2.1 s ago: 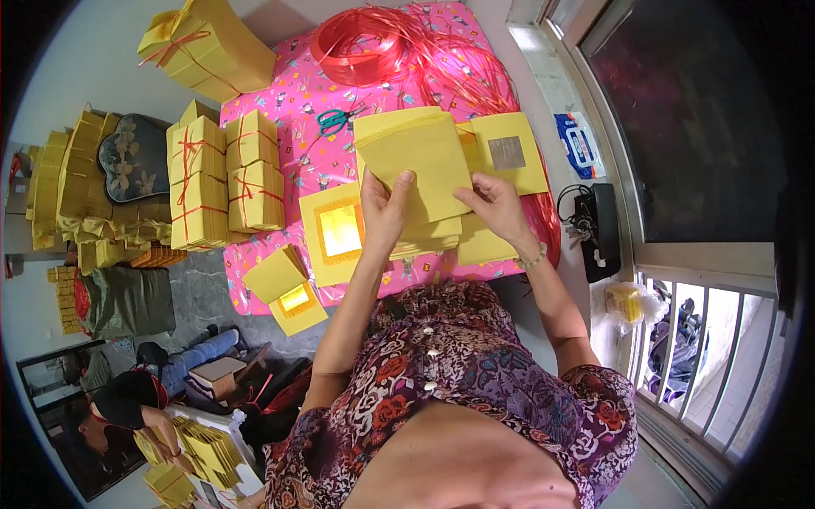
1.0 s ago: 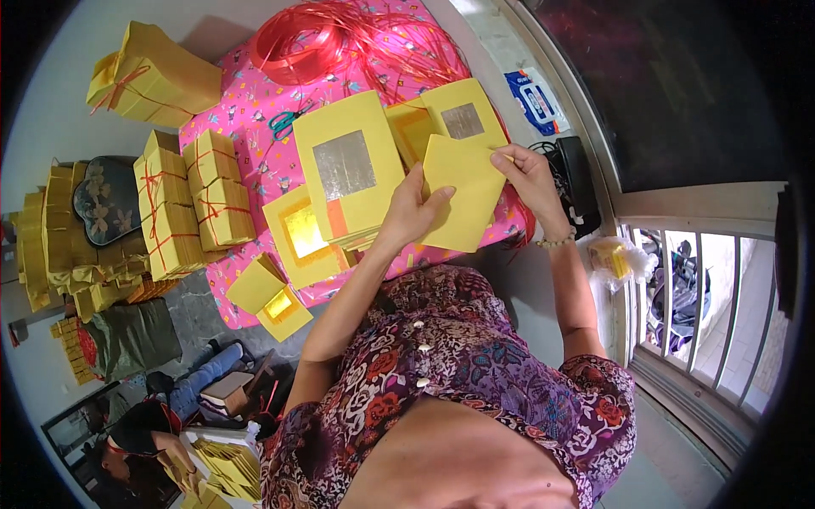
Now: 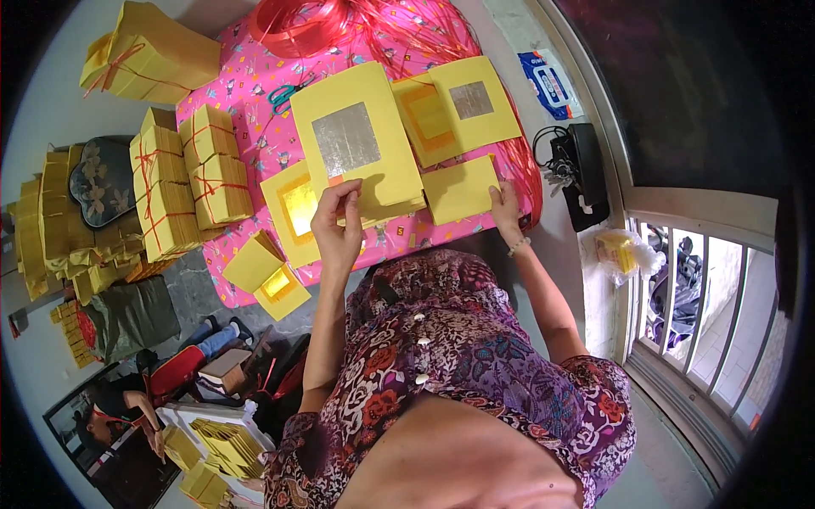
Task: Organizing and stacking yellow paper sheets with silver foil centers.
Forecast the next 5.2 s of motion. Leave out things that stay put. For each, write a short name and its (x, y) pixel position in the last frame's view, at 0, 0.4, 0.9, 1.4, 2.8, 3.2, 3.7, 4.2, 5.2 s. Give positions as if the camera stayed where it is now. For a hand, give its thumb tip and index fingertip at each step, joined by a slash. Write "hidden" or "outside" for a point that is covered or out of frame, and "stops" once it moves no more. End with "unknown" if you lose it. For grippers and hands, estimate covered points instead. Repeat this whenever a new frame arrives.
yellow paper sheet with silver foil: (352, 139) (352, 139) (352, 139) (352, 139) (353, 145) (354, 145) (354, 144) (348, 135) (352, 104)
left hand: (353, 196)/(356, 185) (349, 201)/(352, 190) (358, 214)/(321, 187) unknown
right hand: (492, 188)/(494, 187) (491, 188)/(503, 181) (444, 162)/(440, 143) (435, 194)/(432, 168) (410, 194)/(413, 186) (409, 202)/(412, 185) (406, 202)/(408, 184) (401, 174)/(400, 163) (369, 74)/(375, 71)

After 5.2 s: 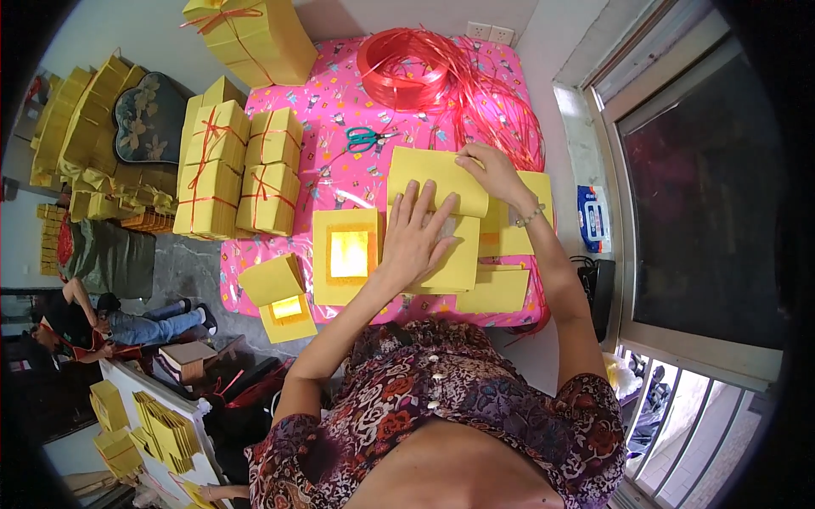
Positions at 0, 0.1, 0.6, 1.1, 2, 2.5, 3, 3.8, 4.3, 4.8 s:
yellow paper sheet with silver foil: (438, 182) (438, 182) (438, 185) (439, 185) (435, 181) (439, 179) (437, 183) (435, 177) (452, 168) (547, 248)
left hand: (450, 239)/(452, 198) (453, 236)/(452, 193) (454, 235)/(451, 192) (457, 238)/(451, 194) (458, 241)/(449, 195) (455, 242)/(443, 193) (437, 242)/(425, 192) (424, 222)/(420, 186) (419, 190)/(441, 175) (482, 343)/(499, 321)
right hand: (459, 160)/(462, 159) (456, 158)/(460, 156) (438, 158)/(440, 152) (438, 160)/(440, 154) (458, 181)/(463, 175) (455, 209)/(463, 208) (459, 211)/(463, 208) (453, 217)/(455, 200) (493, 189)/(508, 176) (561, 270)/(559, 254)

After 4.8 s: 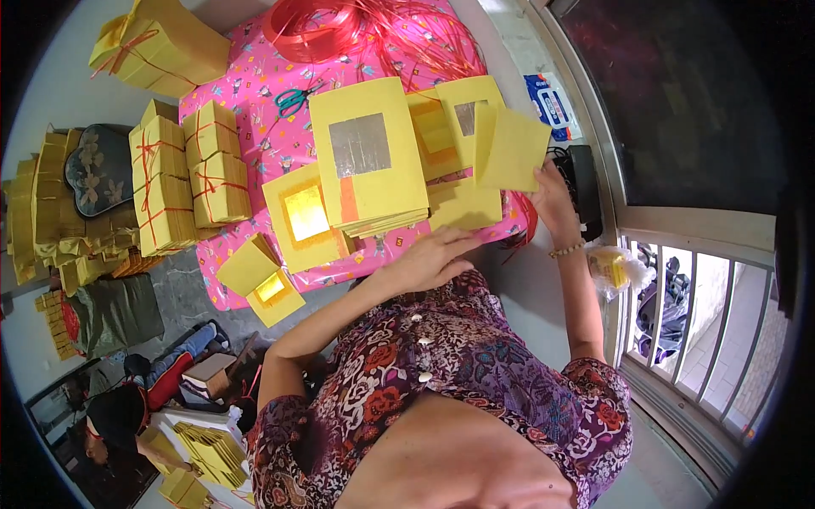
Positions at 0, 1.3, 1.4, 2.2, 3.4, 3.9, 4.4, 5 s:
yellow paper sheet with silver foil: (512, 149) (460, 205) (462, 204) (452, 213) (462, 211) stops
yellow paper sheet with silver foil: (365, 149) (365, 149) (365, 149) (365, 149) (324, 157) (326, 157) (321, 151) (337, 112)
left hand: (465, 267)/(477, 238) (452, 266)/(458, 234) (451, 267)/(457, 234) (460, 260)/(467, 233) (344, 211)/(346, 207) (346, 209)/(344, 206) (342, 204)/(342, 199) (397, 175)/(388, 128)
right hand: (533, 168)/(526, 151) (490, 209)/(496, 196) (490, 210)/(495, 197) (436, 190)/(437, 169) (404, 197)/(407, 192) (404, 196)/(407, 192) (402, 188)/(407, 183) (382, 86)/(390, 86)

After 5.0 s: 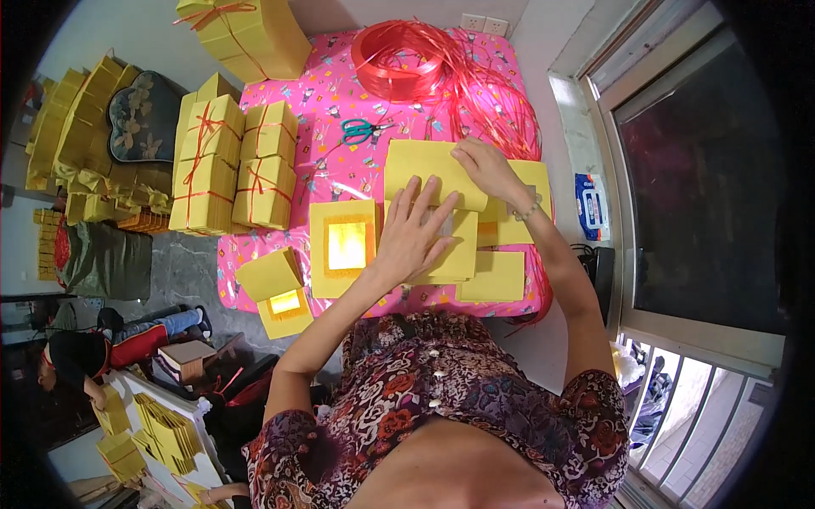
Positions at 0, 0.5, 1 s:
right hand: (455, 152)/(460, 153) (438, 142)/(441, 141) (434, 149)/(431, 144)

